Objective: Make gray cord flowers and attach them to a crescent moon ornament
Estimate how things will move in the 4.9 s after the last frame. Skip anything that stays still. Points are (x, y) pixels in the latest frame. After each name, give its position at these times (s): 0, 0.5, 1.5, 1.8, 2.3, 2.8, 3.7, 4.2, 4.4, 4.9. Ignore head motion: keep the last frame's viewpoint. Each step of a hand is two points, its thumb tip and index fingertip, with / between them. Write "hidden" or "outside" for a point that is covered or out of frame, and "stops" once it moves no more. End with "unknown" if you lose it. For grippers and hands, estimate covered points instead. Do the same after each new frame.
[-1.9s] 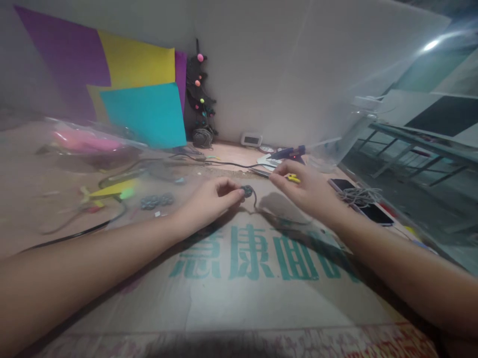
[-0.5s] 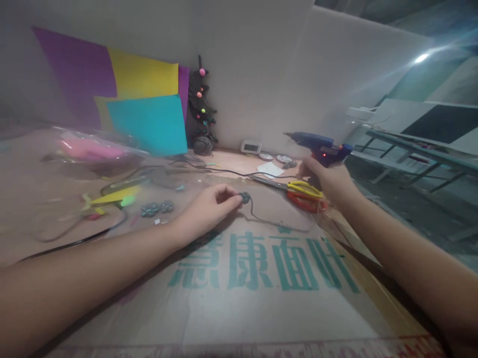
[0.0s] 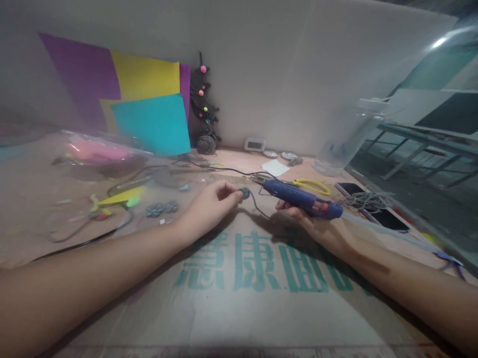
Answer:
blue hot glue gun: (300, 199) (295, 204) (294, 202) (294, 202) (294, 203) (294, 202) (328, 142) (290, 155) stops
right hand: (284, 208)/(284, 210) (280, 211)/(286, 210) (278, 209)/(287, 214) (279, 208)/(287, 213) (277, 210)/(292, 215) (278, 210)/(288, 215) (316, 150)/(307, 155) (285, 162)/(290, 165) (291, 163)/(296, 167) (264, 189)/(265, 186)

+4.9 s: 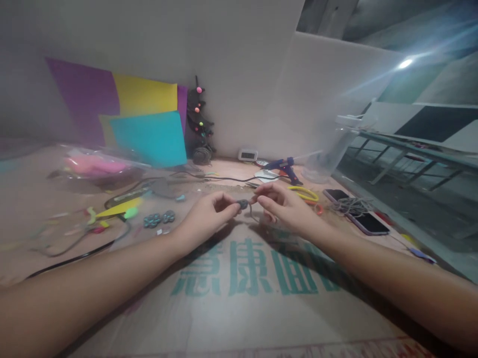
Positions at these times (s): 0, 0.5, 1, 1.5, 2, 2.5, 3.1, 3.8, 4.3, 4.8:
right hand: (255, 198)/(256, 195) (251, 206)/(252, 200) (252, 210)/(250, 201) (249, 214)/(253, 209) (250, 212)/(252, 208) (249, 211)/(251, 211) (247, 216)/(250, 218) (246, 215)/(251, 217) (245, 218)/(248, 217) (250, 210)/(253, 213)

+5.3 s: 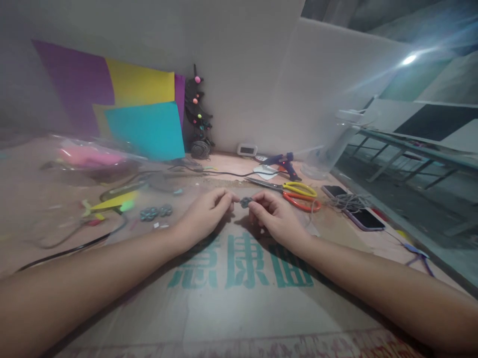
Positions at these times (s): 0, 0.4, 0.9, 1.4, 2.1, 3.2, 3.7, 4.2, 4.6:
scissors with yellow and red handles: (285, 190) (285, 190) (285, 190) (285, 190) (285, 190) (285, 190) (284, 190) (284, 190) (327, 145)
left hand: (235, 194)/(235, 207) (241, 201)/(237, 214) (244, 206)/(240, 207) (244, 207)/(243, 204) (242, 202)/(240, 212) stops
right hand: (248, 203)/(251, 207) (250, 203)/(252, 206) (247, 204)/(249, 207) (246, 204)/(253, 207) (247, 203)/(251, 208) (282, 185)/(279, 187) (298, 195)/(281, 181) (289, 192)/(280, 183) (302, 159)/(311, 139)

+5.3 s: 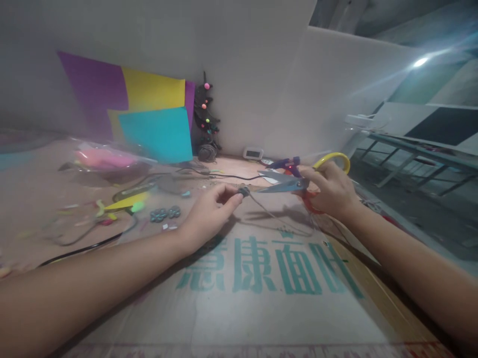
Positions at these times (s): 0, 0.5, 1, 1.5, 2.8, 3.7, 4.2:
scissors with yellow and red handles: (303, 184) (295, 194) (293, 196) (293, 197) (292, 196) (295, 195) (286, 189)
left hand: (241, 196)/(237, 200) (245, 200)/(240, 205) stops
right hand: (296, 188)/(301, 175) (287, 197)/(288, 185) (287, 197)/(287, 187) (288, 196)/(287, 187) (286, 197)/(288, 186) (284, 199)/(288, 182) (287, 197)/(284, 182)

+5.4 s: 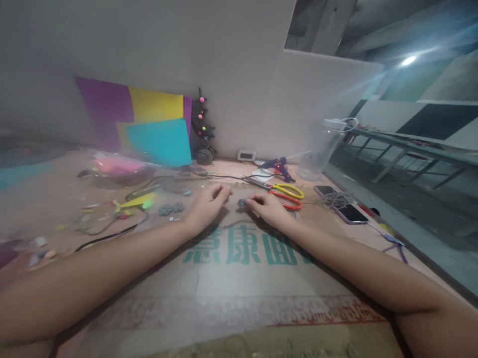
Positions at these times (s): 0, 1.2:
left hand: (231, 188)/(231, 198) (238, 207)/(242, 205)

